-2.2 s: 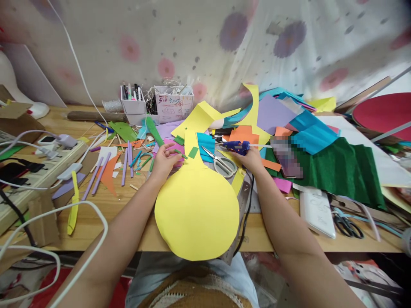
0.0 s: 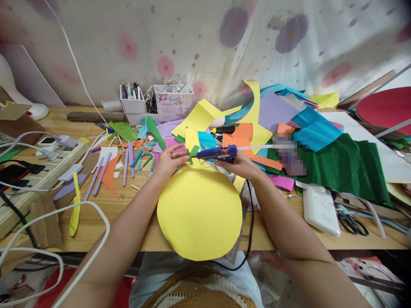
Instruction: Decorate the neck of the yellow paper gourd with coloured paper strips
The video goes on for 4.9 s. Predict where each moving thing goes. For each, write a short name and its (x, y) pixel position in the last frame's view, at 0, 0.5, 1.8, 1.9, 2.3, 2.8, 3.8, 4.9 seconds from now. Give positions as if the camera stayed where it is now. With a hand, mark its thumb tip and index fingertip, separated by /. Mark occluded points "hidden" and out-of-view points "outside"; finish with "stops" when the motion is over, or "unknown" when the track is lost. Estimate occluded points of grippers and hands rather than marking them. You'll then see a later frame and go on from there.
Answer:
blue hot glue gun: (220, 153) (222, 151) (221, 154) (221, 154) (245, 137) (242, 140) (234, 147) (234, 147)
left hand: (192, 158)/(185, 145) (193, 160)/(187, 146) (193, 160)/(187, 147) (193, 160)/(187, 146) (187, 154)/(182, 145) (187, 152)/(179, 145) (172, 144)/(168, 149) (188, 153)/(181, 166)
right hand: (215, 163)/(210, 156) (216, 161)/(213, 153) (217, 164)/(214, 158) (217, 164)/(214, 158) (236, 144)/(237, 147) unknown

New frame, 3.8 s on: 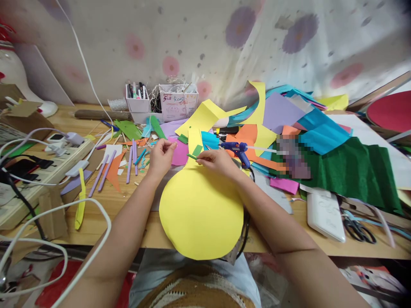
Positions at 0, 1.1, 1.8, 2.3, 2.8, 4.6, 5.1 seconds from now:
left hand: (175, 143)/(171, 148) (190, 153)/(183, 165) (190, 153)/(186, 165) (192, 154)/(189, 166) (193, 154)/(192, 165) unknown
right hand: (198, 160)/(196, 163) (192, 165)/(193, 159) (205, 146)/(212, 156) (197, 155)/(199, 161) (198, 156)/(201, 160) (200, 155)/(202, 161) (202, 152)/(208, 162)

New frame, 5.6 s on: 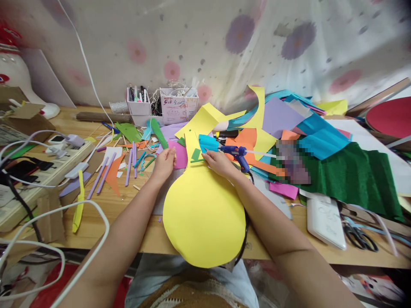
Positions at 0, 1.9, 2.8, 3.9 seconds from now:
small wooden stick: hidden hidden (193, 153) (161, 144)
left hand: (176, 148)/(175, 157) (147, 159)/(146, 155) (199, 160)/(193, 159) (162, 141)/(162, 143)
right hand: (203, 153)/(207, 163) (197, 165)/(196, 167) (196, 157)/(198, 160) (197, 159)/(198, 161)

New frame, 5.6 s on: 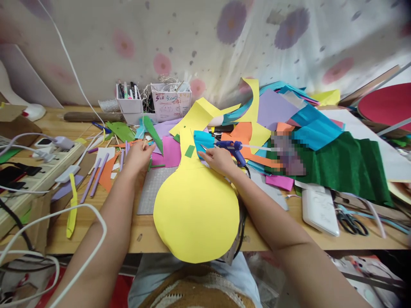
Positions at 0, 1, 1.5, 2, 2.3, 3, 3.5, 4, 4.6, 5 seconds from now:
pink paper sheet: (171, 152) (183, 147) (193, 153) (208, 170) (206, 173) (208, 175) (203, 179) (197, 180) (196, 177) (195, 177)
small wooden stick: hidden hidden (176, 143) (174, 139) (180, 144) (194, 156) stops
left hand: (157, 147)/(149, 153) (185, 140)/(182, 135) (186, 155)/(177, 152) (176, 141)/(174, 143) (194, 151)/(193, 150) (200, 161)/(195, 150) (197, 163)/(199, 161) (196, 157)/(197, 158) (195, 154)/(193, 154) (195, 155)/(194, 155)
right hand: (199, 153)/(209, 162) (202, 146)/(197, 139) (203, 154)/(205, 152) (205, 155)/(206, 154) (199, 159)/(201, 157) stops

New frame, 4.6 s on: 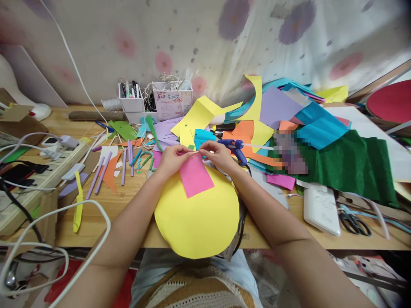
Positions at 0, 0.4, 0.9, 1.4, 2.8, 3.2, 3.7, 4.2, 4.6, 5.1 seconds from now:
pink paper sheet: (196, 175) (195, 176) (190, 173) (190, 174) (198, 171) (196, 175) (189, 161) (192, 179) stops
small wooden stick: (194, 152) (195, 154) (196, 155) (195, 155) (197, 152) (195, 154) (200, 148) (197, 157) (196, 161) (196, 157)
left hand: (195, 153)/(193, 153) (195, 154)/(195, 154) (195, 153)/(194, 147) (193, 155)/(193, 157) (188, 157)/(195, 153) (195, 156)/(195, 153) (188, 151)/(182, 142) (200, 167)/(196, 156) (200, 166)/(199, 161) (199, 162)/(198, 159)
right hand: (199, 150)/(200, 151) (199, 148)/(201, 153) (200, 155)/(203, 153) (199, 155)/(200, 155) (202, 151)/(204, 152) (198, 154)/(200, 154) (203, 147)/(204, 146) (201, 152)/(203, 154) (199, 157)/(199, 159) (197, 156)/(197, 150)

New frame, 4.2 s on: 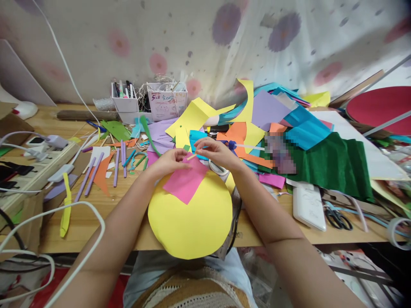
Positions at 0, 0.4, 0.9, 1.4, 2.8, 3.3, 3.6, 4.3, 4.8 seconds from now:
white-handled scissors: (218, 169) (218, 169) hidden hidden (219, 158) (221, 144) (217, 146) (204, 154) (195, 152)
pink paper sheet: (186, 179) (184, 181) (184, 179) (185, 179) (179, 144) (173, 139) (172, 143) (168, 127) (171, 131)
left hand: (194, 168)/(191, 157) (195, 166)/(193, 161) (194, 163)/(192, 159) (192, 161)/(191, 158) (172, 144)/(168, 142) (169, 144)/(168, 142) (168, 143)/(171, 142) (157, 127)/(163, 139) (162, 129)/(166, 144)
right hand: (195, 152)/(197, 154) (193, 158)/(194, 160) (191, 156)/(192, 151) (190, 154)/(192, 150) (227, 169)/(226, 166) (211, 152)/(217, 151) unknown

